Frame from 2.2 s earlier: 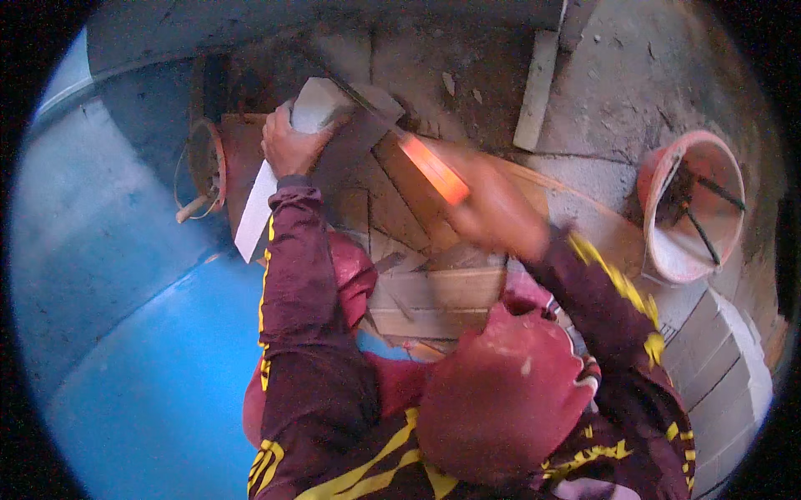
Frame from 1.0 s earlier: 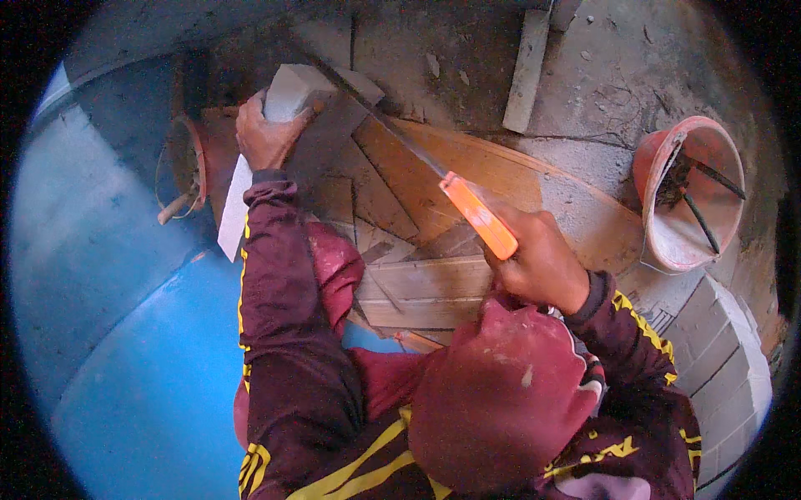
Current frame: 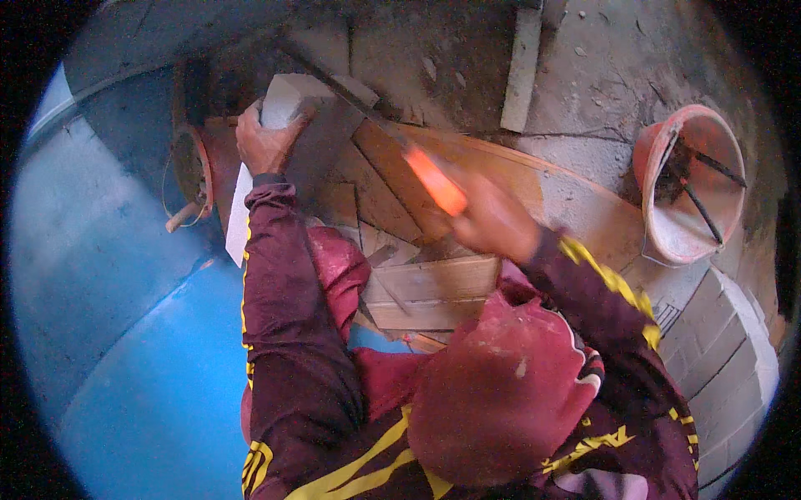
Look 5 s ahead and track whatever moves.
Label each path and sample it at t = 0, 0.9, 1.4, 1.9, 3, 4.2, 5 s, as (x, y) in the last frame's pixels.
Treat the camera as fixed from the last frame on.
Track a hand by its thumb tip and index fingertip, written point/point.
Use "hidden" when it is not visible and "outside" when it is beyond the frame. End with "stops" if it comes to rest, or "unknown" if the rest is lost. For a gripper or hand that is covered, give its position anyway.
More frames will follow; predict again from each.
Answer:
white aerated concrete block: (300, 144) (304, 149) (300, 143) (294, 142) (290, 138) (289, 137) (288, 127)
hand saw with orange handle: (386, 127) (394, 127) (375, 106) (420, 148) (406, 124) (406, 115) (386, 106)
left hand: (308, 113)/(265, 101) (307, 110)/(262, 101) (302, 107)/(259, 100) (298, 108)/(255, 101) (293, 105)/(253, 98) (279, 99)/(248, 95) (266, 83)/(245, 83)
right hand: (448, 205)/(423, 162) (450, 200)/(431, 166) (434, 183)/(419, 149) (456, 201)/(439, 162) (444, 166)/(436, 120) (444, 157)/(432, 133) (414, 139)/(417, 125)

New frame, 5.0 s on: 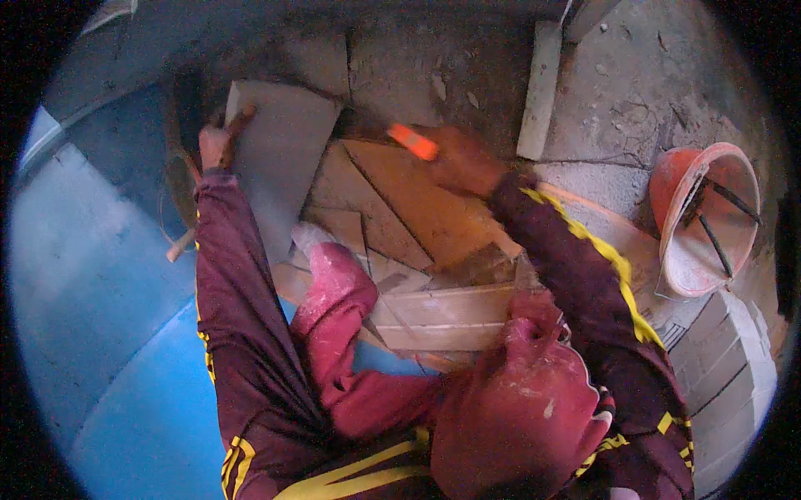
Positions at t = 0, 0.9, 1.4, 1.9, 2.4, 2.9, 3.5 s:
white aerated concrete block: (278, 152) (289, 157) (302, 150) (300, 150) (308, 148) (301, 175) (290, 188)
hand saw with orange handle: (373, 125) (325, 125) (361, 98) (482, 135) (436, 109) (451, 72) (281, 61)
left hand: (251, 111)/(233, 111) (272, 131)/(241, 124) (303, 135)/(257, 116) (294, 178)/(257, 129) (295, 207)/(253, 153) (297, 199)/(257, 164) (304, 186)/(264, 153)
right hand: (403, 158)/(406, 143) (366, 162)/(349, 135) (424, 155)/(422, 134) (540, 222)/(544, 216) (490, 143)/(476, 110) (513, 106)/(509, 80) (295, 67)/(292, 54)

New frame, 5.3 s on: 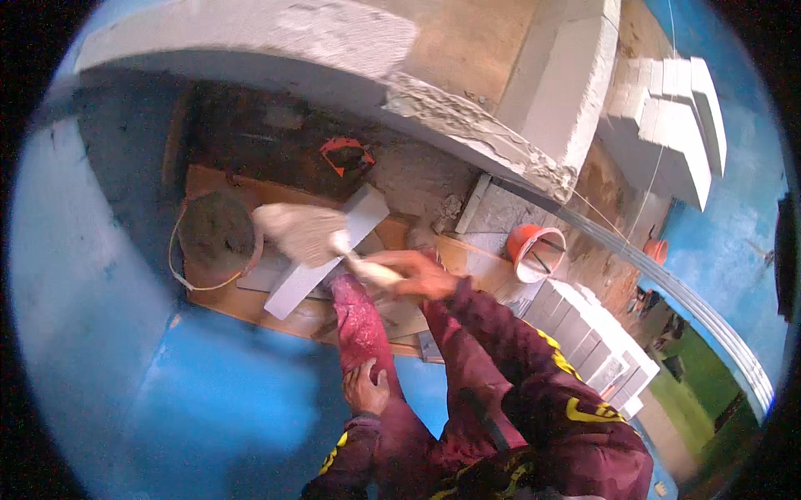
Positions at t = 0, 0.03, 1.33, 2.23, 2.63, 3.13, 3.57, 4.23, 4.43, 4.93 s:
masonry trowel with wooden handle: (328, 240) (355, 230) (475, 219) (258, 232) (230, 256) (224, 267) (361, 187) (343, 176) (346, 164) (344, 123)
left hand: (382, 373)/(371, 361) (382, 372)/(371, 360) (368, 361)/(358, 348) (374, 367)/(363, 357) (384, 367)/(373, 359) (376, 368)/(366, 359) (358, 370)/(349, 361) (357, 381)/(339, 371) (359, 380)/(339, 370) (359, 376)/(336, 363)
right hand: (373, 286)/(350, 259) (391, 282)/(371, 252) (460, 238)/(476, 221) (279, 260)/(281, 252) (245, 272)/(254, 265) (264, 281)/(254, 267) (328, 234)/(331, 214) (309, 199)/(321, 179) (318, 189)/(318, 176) (317, 187)/(335, 168)

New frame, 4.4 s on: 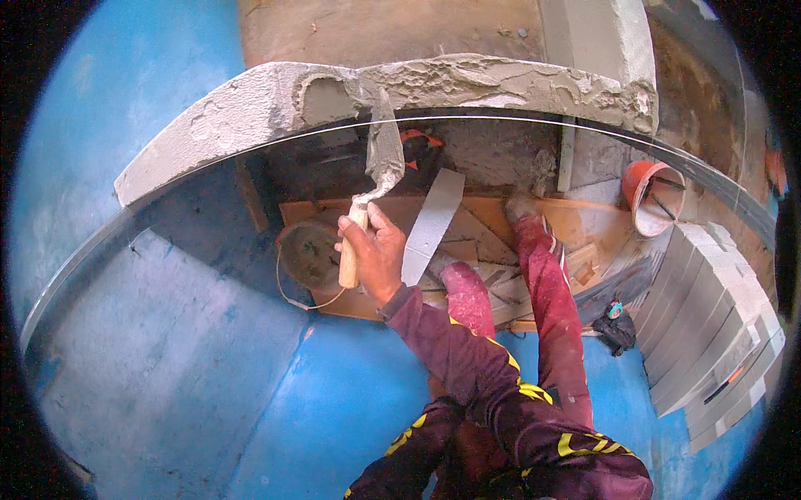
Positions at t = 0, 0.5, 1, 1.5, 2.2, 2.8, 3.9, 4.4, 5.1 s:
white aerated concrete block: (425, 237) (425, 237) (425, 237) (425, 237) (422, 252) (389, 382) hidden outside (541, 37)
masonry trowel with wooden handle: (378, 181) (348, 150) (358, 123) (355, 283) (343, 289) stops
left hand: (467, 375)/(451, 364) (468, 371)/(448, 358) (465, 373)/(441, 358) (485, 374)/(457, 358) (421, 306)/(389, 284) (349, 412)/(318, 384) unknown
right hand: (345, 224)/(348, 207) (332, 229)/(343, 204) (321, 183)/(336, 163) (346, 316)/(356, 302) (424, 252)/(400, 247) (442, 367)/(382, 347) unknown

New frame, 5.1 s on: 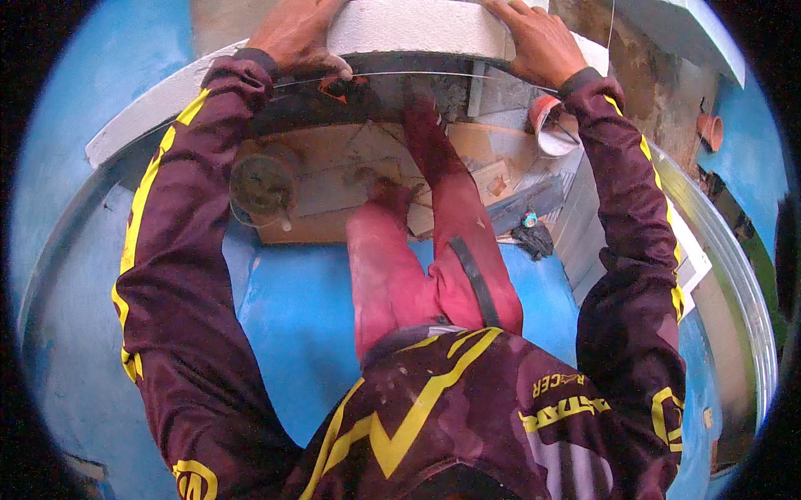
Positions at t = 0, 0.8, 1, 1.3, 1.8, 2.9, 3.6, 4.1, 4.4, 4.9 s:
white aerated concrete block: (423, 27) (454, 45) (452, 42) (482, 34) (488, 27) (514, 44) (560, 75) stops
left hand: (351, 71)/outside (339, 67)/(347, 4) (324, 41)/(330, 10) (338, 14)/outside (381, 0)/outside (422, 0)/outside outside (512, 47)/(521, 19) (436, 200)/(425, 182) (557, 85)/(543, 55)
right hand: (519, 47)/(495, 1) (507, 64)/(489, 6) (496, 88)/(508, 43) (581, 73)/(601, 42) (594, 69)/(608, 38) (607, 85)/(620, 59) (573, 125)/(585, 100) (519, 254)/(515, 256) (608, 278)/(610, 276) (632, 290)/(641, 288)

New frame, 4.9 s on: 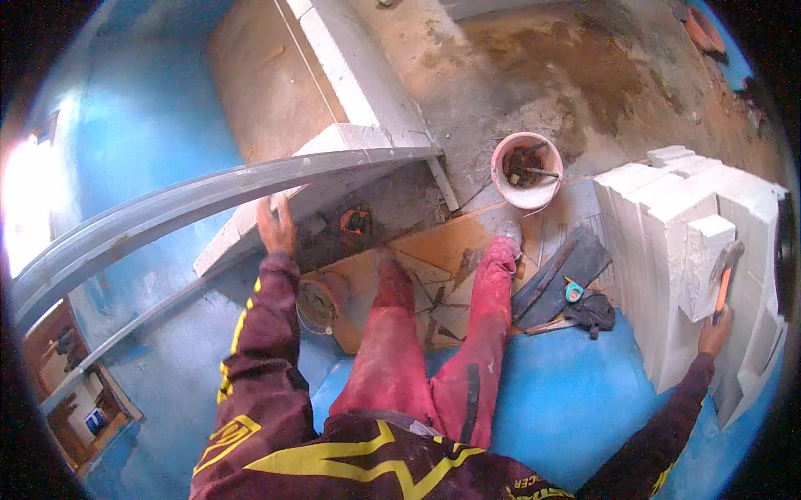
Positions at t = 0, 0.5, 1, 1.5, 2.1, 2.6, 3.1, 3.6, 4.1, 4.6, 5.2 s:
claw hammer with orange and black handle: (723, 287) (664, 299) (426, 169) (402, 168) (399, 160) (396, 169) (407, 160) (464, 277) (361, 313) (378, 198) (389, 151)
left hand: (286, 203)/(277, 194) (298, 148)/(294, 142) (299, 160)/(304, 158) (300, 164)/(306, 163) (298, 165)/(302, 164) (298, 164)/(302, 166) (296, 164)/(298, 167) (301, 152)/(303, 143) (265, 202)/(268, 191) (314, 174)/(316, 164) (313, 171)/(314, 156)
right hand: (714, 315)/(728, 303) (641, 326)/(639, 312) (431, 193)/(429, 193) (413, 192)/(410, 195) (422, 178)/(425, 188) (416, 185)/(417, 193) (419, 179)/(417, 187) (460, 284)/(462, 282) (377, 332)/(385, 323) (388, 223)/(397, 201) (383, 199)/(391, 181)

